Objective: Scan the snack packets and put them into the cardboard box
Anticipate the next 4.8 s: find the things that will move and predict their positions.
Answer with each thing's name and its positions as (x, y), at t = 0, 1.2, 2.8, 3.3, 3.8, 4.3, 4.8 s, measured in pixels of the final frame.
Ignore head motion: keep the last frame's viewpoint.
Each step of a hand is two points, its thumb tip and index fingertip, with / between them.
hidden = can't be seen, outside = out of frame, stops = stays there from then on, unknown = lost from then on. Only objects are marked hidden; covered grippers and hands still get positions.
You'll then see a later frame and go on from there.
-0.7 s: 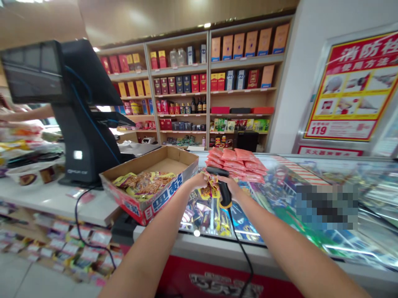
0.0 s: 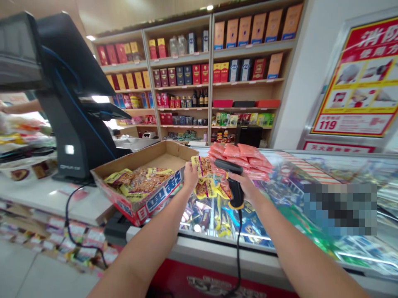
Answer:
black handheld barcode scanner: (233, 177) (224, 185) (220, 171) (234, 177) (232, 179) stops
yellow snack packet: (203, 166) (198, 170) (144, 179) stops
yellow snack packet: hidden hidden hidden (201, 180) (202, 171) stops
left hand: (196, 165)/(195, 166) (202, 176)/(196, 175) (193, 172)/(195, 169) (195, 187)/(197, 183) (201, 165)/(199, 167) (206, 172)/(201, 167) (206, 172)/(200, 167)
right hand: (226, 175)/(226, 175) (216, 188)/(218, 188) (210, 169)/(212, 171) (226, 175)/(227, 177) (225, 178)/(225, 181) stops

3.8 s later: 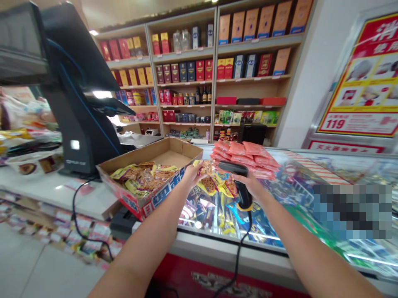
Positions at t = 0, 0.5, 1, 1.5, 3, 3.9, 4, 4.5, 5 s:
black handheld barcode scanner: (238, 177) (238, 177) (237, 178) (222, 172) (239, 178) (237, 180) (237, 180) (215, 168) (214, 170)
yellow snack packet: (206, 168) (204, 166) (204, 166) hidden (143, 178) stops
yellow snack packet: (208, 185) (208, 185) (208, 185) (208, 185) (206, 162) (204, 160) (204, 160) (186, 145) (171, 148)
left hand: (205, 162)/(203, 164) (211, 170)/(205, 164) (210, 169)/(205, 164) unknown
right hand: (231, 176)/(231, 179) (230, 176)/(231, 179) (230, 177)/(231, 181) (213, 171)/(214, 171) (231, 177)/(233, 180) (230, 180)/(232, 182) (229, 180)/(232, 182) (206, 168)/(207, 167) (206, 170)/(207, 170)

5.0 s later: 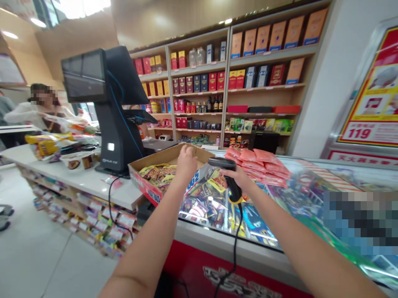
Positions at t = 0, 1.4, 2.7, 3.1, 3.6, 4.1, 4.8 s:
black handheld barcode scanner: (228, 172) (249, 182) (222, 169) (235, 173) (260, 180) (256, 182) (255, 183)
yellow snack packet: (188, 151) (169, 172) hidden hidden hidden hidden hidden
yellow snack packet: (218, 182) (223, 175) (184, 157) (172, 171) stops
yellow snack packet: (240, 192) (240, 192) hidden hidden (244, 190) (229, 176) (229, 177)
left hand: (196, 159)/(195, 151) (224, 175)/(221, 174) (181, 156)/(172, 145) (202, 161)/(197, 148) (241, 196)/(237, 187) (229, 177)/(226, 175) (228, 177)/(226, 175)
right hand: (221, 171)/(221, 172) (241, 181)/(243, 186) (215, 169)/(215, 170) (227, 171)/(227, 172) (252, 176)/(251, 177) (249, 178)/(246, 178) (248, 180)/(246, 181)

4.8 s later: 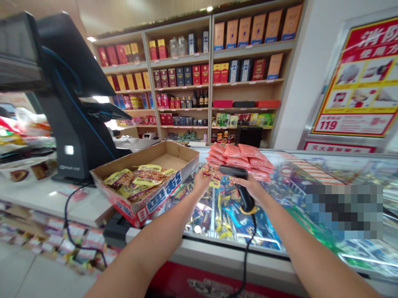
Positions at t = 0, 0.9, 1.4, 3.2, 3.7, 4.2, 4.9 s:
black handheld barcode scanner: (239, 181) (199, 167) (227, 172) (243, 174) (217, 162) (222, 163) (234, 165)
yellow snack packet: (213, 175) (145, 171) (141, 178) stops
pink snack packet: hidden hidden (218, 150) (210, 163) hidden hidden (176, 164)
left hand: (213, 175)/(210, 173) (145, 151)/(129, 147) (184, 156)/(174, 145) (195, 160)/(196, 161) unknown
right hand: (231, 178)/(230, 180) (188, 167)/(191, 168) (219, 169)/(220, 172) (236, 175)/(235, 177) (209, 160)/(210, 161) (216, 162)/(216, 164) (227, 163)/(229, 168)

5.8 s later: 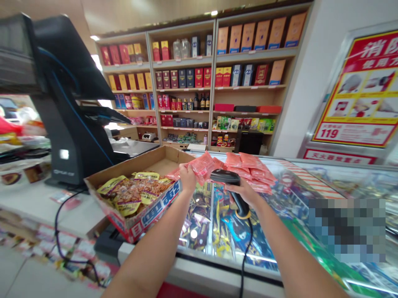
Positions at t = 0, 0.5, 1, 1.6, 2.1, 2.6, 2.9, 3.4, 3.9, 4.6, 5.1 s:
black handheld barcode scanner: (231, 185) (225, 185) (216, 175) (235, 182) (236, 182) (235, 188) (234, 188) (215, 175) (210, 175) (232, 181) (232, 182)
pink snack packet: (201, 165) (189, 167) (175, 170) stops
pink snack packet: (217, 165) (217, 165) (217, 165) (217, 165) (211, 169) (210, 170) (209, 169) (184, 153) (179, 159) (172, 167) (172, 167)
pink snack packet: hidden hidden hidden (221, 176) (221, 176) hidden hidden hidden hidden (216, 172) (211, 172)
right hand: (224, 187)/(224, 185) (218, 184)/(217, 181) (209, 173)/(211, 174) (227, 179)/(229, 182) (228, 180)/(228, 180) (228, 189)/(228, 188) (227, 190)/(227, 187) (207, 174)/(209, 175) (203, 173)/(204, 174) (226, 179)/(226, 181) (225, 180)/(226, 181)

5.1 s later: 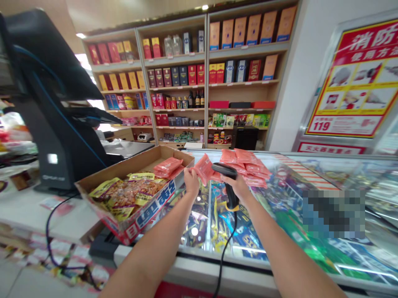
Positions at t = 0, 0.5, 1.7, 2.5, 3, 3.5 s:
black handheld barcode scanner: (228, 179) (231, 179) (208, 166) (228, 180) stops
pink snack packet: (206, 170) (200, 171) (176, 165) stops
pink snack packet: (216, 177) (216, 177) (216, 177) (211, 173) (202, 171) (204, 172)
right hand: (220, 177)/(222, 178) (222, 178)/(224, 180) (200, 163)/(201, 166) (220, 178)/(221, 181) stops

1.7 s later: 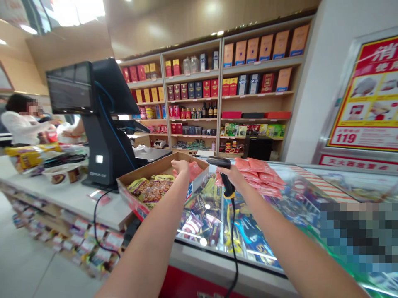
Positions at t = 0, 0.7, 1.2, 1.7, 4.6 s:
black handheld barcode scanner: (223, 171) (242, 186) (241, 187) (241, 187) (254, 180)
pink snack packet: (220, 177) (225, 179) (217, 176) (219, 177) (191, 164)
left hand: (181, 160)/(178, 157) (219, 183)/(215, 184) (210, 177)/(210, 178) (212, 177)/(211, 179) (237, 165)/(234, 170)
right hand: (216, 169)/(217, 171) (235, 184)/(235, 187) (235, 184)/(235, 187) (235, 184)/(236, 188) (249, 176)/(247, 180)

